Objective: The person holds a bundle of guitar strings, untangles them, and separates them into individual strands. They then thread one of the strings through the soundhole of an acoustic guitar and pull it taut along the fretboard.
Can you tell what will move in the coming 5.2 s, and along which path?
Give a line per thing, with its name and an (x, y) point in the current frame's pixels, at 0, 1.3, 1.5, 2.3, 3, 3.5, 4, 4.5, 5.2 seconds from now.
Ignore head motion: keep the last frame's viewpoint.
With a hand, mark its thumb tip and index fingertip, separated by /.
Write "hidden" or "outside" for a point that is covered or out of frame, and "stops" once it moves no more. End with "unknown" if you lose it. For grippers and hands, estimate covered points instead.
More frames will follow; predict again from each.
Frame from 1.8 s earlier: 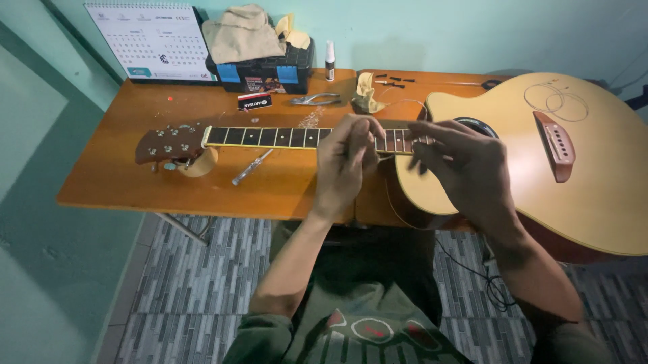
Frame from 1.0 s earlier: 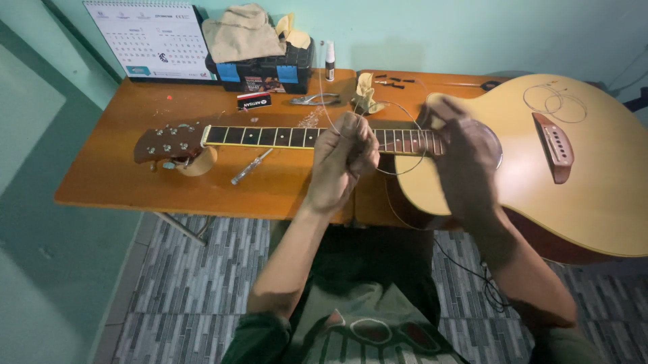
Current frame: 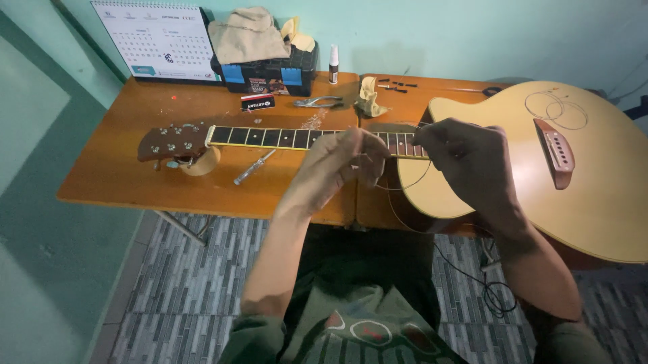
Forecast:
coiled metal guitar string: (397, 159) (404, 164) (396, 169) (379, 162) (387, 153) (393, 154) (395, 176) (390, 169) (399, 198)
left hand: (359, 134)/(384, 152) (371, 145)/(373, 98) (366, 136)/(371, 97) (353, 143)/(370, 105) (372, 136)/(373, 119) (380, 132)/(381, 121) (382, 143)/(389, 134) (377, 144)/(385, 140) (391, 157)/(402, 158)
right hand: (421, 137)/(422, 141) (486, 123)/(477, 114) (468, 134)/(460, 125) (477, 125)/(467, 128) (492, 133)/(469, 143) (413, 169)/(403, 149) (400, 172)/(391, 143) (391, 202)/(391, 146) (441, 136)/(427, 136)

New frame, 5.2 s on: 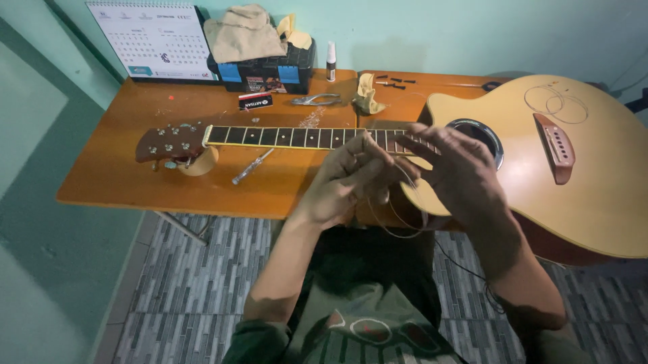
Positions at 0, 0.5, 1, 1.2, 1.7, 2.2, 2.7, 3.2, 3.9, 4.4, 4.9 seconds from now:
coiled metal guitar string: (397, 197) (374, 216) (384, 182) (392, 172) (384, 152) (397, 176) (373, 186) (380, 190) (390, 190) (369, 157) (379, 158)
left hand: (387, 157)/(398, 157) (377, 181)/(383, 182) (397, 170)/(398, 144) (368, 159)/(380, 148) (360, 133)/(372, 131) (378, 155)/(392, 162) (366, 171)/(365, 168) (362, 165)/(372, 165) (379, 163)/(385, 180) (345, 143)/(359, 147) (358, 149)/(373, 166)
right hand: (439, 134)/(425, 135) (548, 144)/(520, 155) (402, 176)/(397, 157) (424, 155)/(421, 159) (403, 179)/(395, 170) (395, 206)/(398, 136) (511, 182)/(494, 135) (461, 139)/(448, 157) (402, 189)/(397, 180) (419, 183)/(416, 169) (395, 204)/(398, 144)

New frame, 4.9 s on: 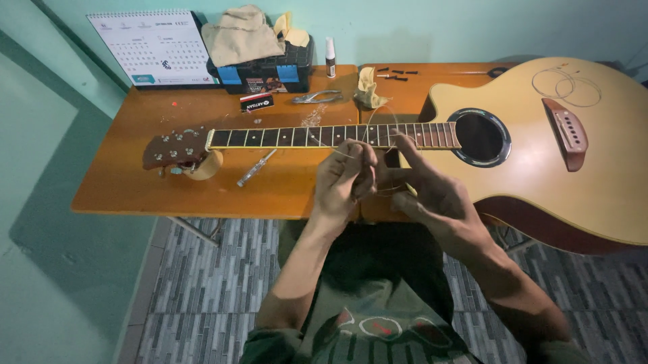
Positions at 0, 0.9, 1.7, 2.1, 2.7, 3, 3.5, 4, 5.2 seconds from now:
coiled metal guitar string: (379, 154) (367, 191) (390, 191) (391, 194) (384, 181) (379, 181) (388, 176) (353, 180) (402, 188)
left hand: (357, 146)/(373, 162) (348, 150)/(360, 163) (390, 173)/(398, 182) (367, 153)/(379, 162) (369, 146)/(385, 160) (361, 142)/(378, 155) (356, 151)/(375, 153) (326, 142)/(340, 149) (354, 149)/(382, 146)
right hand: (396, 200)/(397, 138) (467, 141)/(450, 161) (401, 191)/(396, 189) (415, 168)/(415, 142) (405, 201)/(395, 148) (387, 238)/(386, 152) (456, 162)/(449, 157) (490, 186)/(496, 186) (414, 188)/(392, 157)

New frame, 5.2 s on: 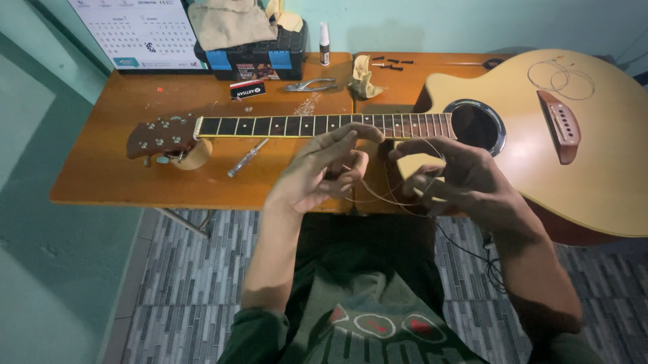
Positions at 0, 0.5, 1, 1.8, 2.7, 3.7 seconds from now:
coiled metal guitar string: (400, 177) (394, 167) (390, 170) (375, 161) (256, 123) (357, 158)
left hand: (351, 136)/(379, 134) (329, 125)/(351, 103) (345, 156)/(363, 126) (361, 133)/(371, 148) (85, 85)/(86, 86) (373, 164)/(380, 145)
right hand: (413, 177)/(390, 145) (434, 162)/(424, 174) (423, 197)/(407, 159) (392, 160)/(382, 166) (488, 111)/(491, 127) (368, 168)/(363, 166)

